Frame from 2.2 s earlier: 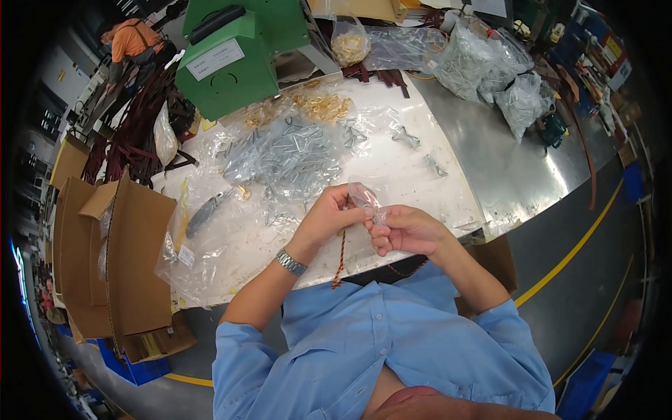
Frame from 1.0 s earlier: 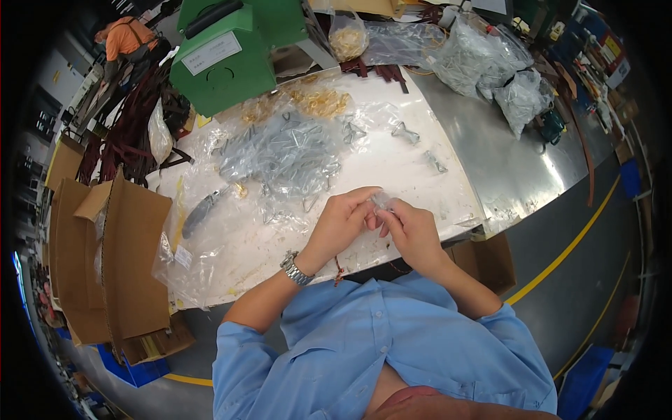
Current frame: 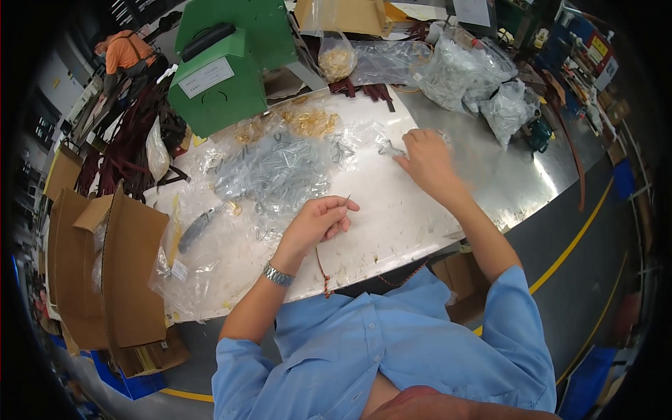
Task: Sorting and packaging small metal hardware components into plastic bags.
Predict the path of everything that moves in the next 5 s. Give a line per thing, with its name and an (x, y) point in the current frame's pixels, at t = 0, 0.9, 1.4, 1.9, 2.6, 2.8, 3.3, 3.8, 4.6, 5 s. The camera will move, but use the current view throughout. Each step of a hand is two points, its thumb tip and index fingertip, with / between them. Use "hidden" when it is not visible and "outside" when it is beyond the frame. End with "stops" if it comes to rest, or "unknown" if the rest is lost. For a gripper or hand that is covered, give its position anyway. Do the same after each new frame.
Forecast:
thin metal pick on braided cord: (319, 260) (322, 258) (318, 256) (322, 254) (333, 258) (334, 256) (331, 261) (331, 259) (332, 255) (330, 261)
silver snap hook: hidden (375, 161) (358, 201) (368, 187) (371, 192) (374, 202) (365, 203) (361, 206) (352, 196) (361, 197)
small clear plastic bag: hidden hidden hidden (354, 199) (374, 201) (370, 199) (362, 198) (386, 184) (374, 192) (369, 197)
left hand: (346, 210)/(358, 209) (336, 192)/(347, 192) (338, 188)/(335, 176) (334, 187)/(332, 197) (356, 204)/(361, 199) (359, 207)/(366, 205) (358, 209)/(362, 208) (359, 215)/(363, 217) (344, 198)/(353, 194) (350, 202)/(350, 208)
right hand: (411, 150)/(410, 141) (365, 164)/(363, 158) (360, 190)/(357, 196) (377, 183)/(369, 193) (379, 174)/(383, 183) (374, 172)/(380, 179) (369, 184)/(354, 185) (395, 167)/(373, 174) (385, 180)/(366, 182) (368, 196)/(357, 185)

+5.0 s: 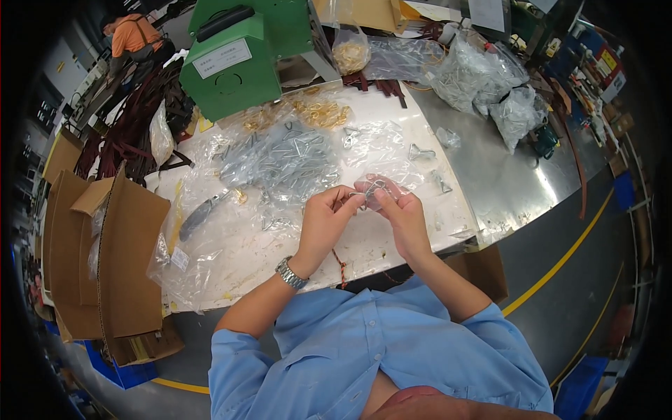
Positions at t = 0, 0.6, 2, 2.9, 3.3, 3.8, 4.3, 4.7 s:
thin metal pick on braided cord: (336, 255) (337, 253) (334, 269) (339, 256) (336, 250) (333, 244) (330, 245) (326, 241)
silver snap hook: (370, 191) (370, 223) (379, 226) (437, 174) (459, 154) stops
small clear plastic bag: (378, 191) (370, 202) (378, 224) (437, 174) (459, 154) stops
silver snap hook: (351, 135) (351, 135) (351, 135) (351, 135) (352, 136) (360, 148) (356, 188) (364, 196)
small clear plastic bag: hidden hidden hidden hidden hidden hidden (346, 182) (360, 179)
left hand: (359, 196)/(358, 202) (359, 202)/(365, 206) (366, 232)/(385, 217) (365, 210)/(376, 207) (361, 204)/(372, 205) (344, 186)/(355, 184) (350, 185)/(349, 177) (340, 173)/(341, 176)
right hand: (378, 190)/(366, 179) (376, 211)/(359, 197) (383, 227)/(381, 241) (443, 170)/(443, 159) (365, 140)/(357, 123) (378, 153)/(379, 148) (360, 185)/(357, 192) (377, 180)/(378, 190)

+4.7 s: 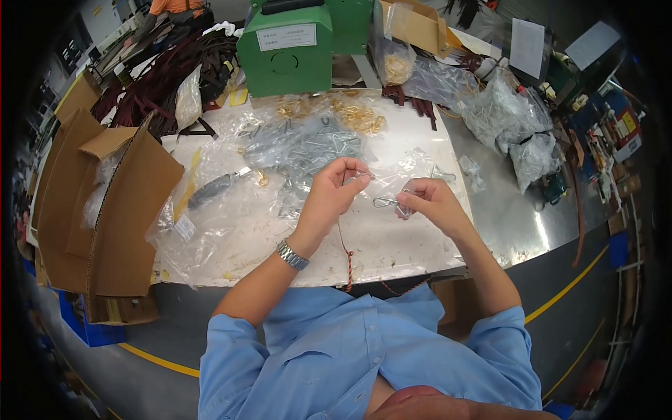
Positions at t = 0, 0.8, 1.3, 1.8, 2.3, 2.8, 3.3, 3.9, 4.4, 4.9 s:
thin metal pick on braided cord: (342, 239) (352, 257) (352, 255) (352, 249) (345, 251) (343, 243) (359, 254) (337, 241) (344, 269) (344, 255)
silver snap hook: (391, 204) (405, 193) (392, 203) (379, 193) (384, 193) (398, 204) (392, 237) (405, 234) (389, 236) (414, 203)
small clear plastic bag: (386, 187) (394, 191) (384, 193) (408, 189) (392, 197) (397, 193) (387, 220) (394, 222) (388, 235) (413, 206)
left hand: (370, 177)/(369, 180) (385, 201)/(389, 203) (388, 204)/(391, 204) (377, 194)/(382, 193) (377, 195)/(374, 204) (375, 192)/(379, 196) (389, 218)/(391, 215) (361, 188)/(372, 179) (385, 234)/(405, 226) (380, 214)/(395, 210)
right hand: (402, 192)/(400, 201) (412, 179)/(411, 188) (401, 186)/(385, 187) (428, 175)/(405, 179) (406, 189)/(388, 183) (402, 202)/(395, 182) (398, 223)/(372, 233) (410, 234)/(402, 253) (397, 238)/(387, 251) (421, 210)/(412, 218)

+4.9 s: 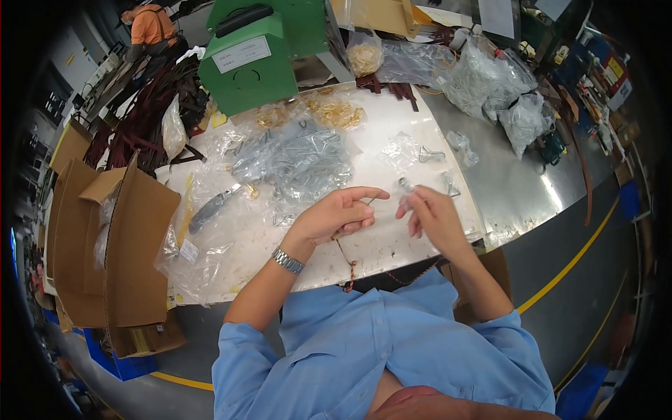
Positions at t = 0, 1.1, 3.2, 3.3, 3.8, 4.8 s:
thin metal pick on braided cord: (342, 252) (311, 228) (313, 216) (318, 216) (306, 233) (344, 243)
silver snap hook: (405, 189) (446, 167) stops
small clear plastic bag: (405, 192) (446, 167) stops
silver snap hook: hidden hidden hidden (352, 149) (364, 154) (373, 174)
small clear plastic bag: hidden hidden hidden hidden (361, 153) (375, 158)
left hand: (371, 205)/(386, 199) (305, 156)/(314, 153) (322, 141)/(323, 143) (317, 139)/(321, 141) (289, 137)/(282, 133) (371, 181)/(375, 178)
right hand: (413, 195)/(406, 205) (373, 210)/(367, 204) (346, 147)/(343, 148) (345, 154)/(343, 151) (365, 152)/(366, 153) (391, 137)/(385, 141)

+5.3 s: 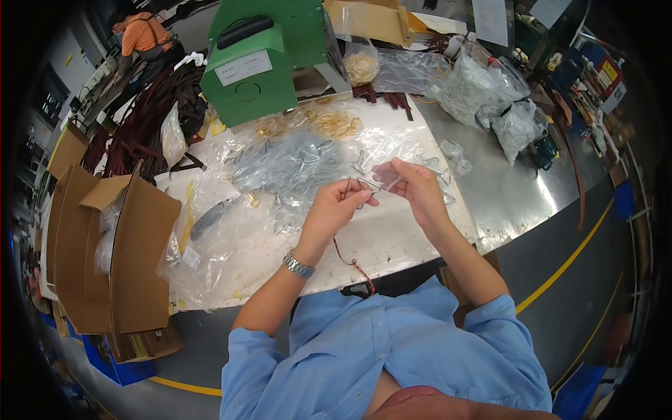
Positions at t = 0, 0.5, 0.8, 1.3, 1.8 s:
silver snap hook: (366, 187) (363, 182) (363, 182) (372, 193) (388, 195)
small clear plastic bag: (387, 178) (387, 186) (382, 187) (379, 193) (386, 193)
left hand: (369, 194)/(372, 193) (355, 180)/(361, 179) (355, 181)/(360, 179) (363, 190)/(360, 199) (355, 187)/(361, 183)
right hand: (397, 160)/(381, 167) (399, 167)/(384, 177) (397, 170)/(378, 179) (389, 183)/(374, 183) (388, 193)/(375, 197)

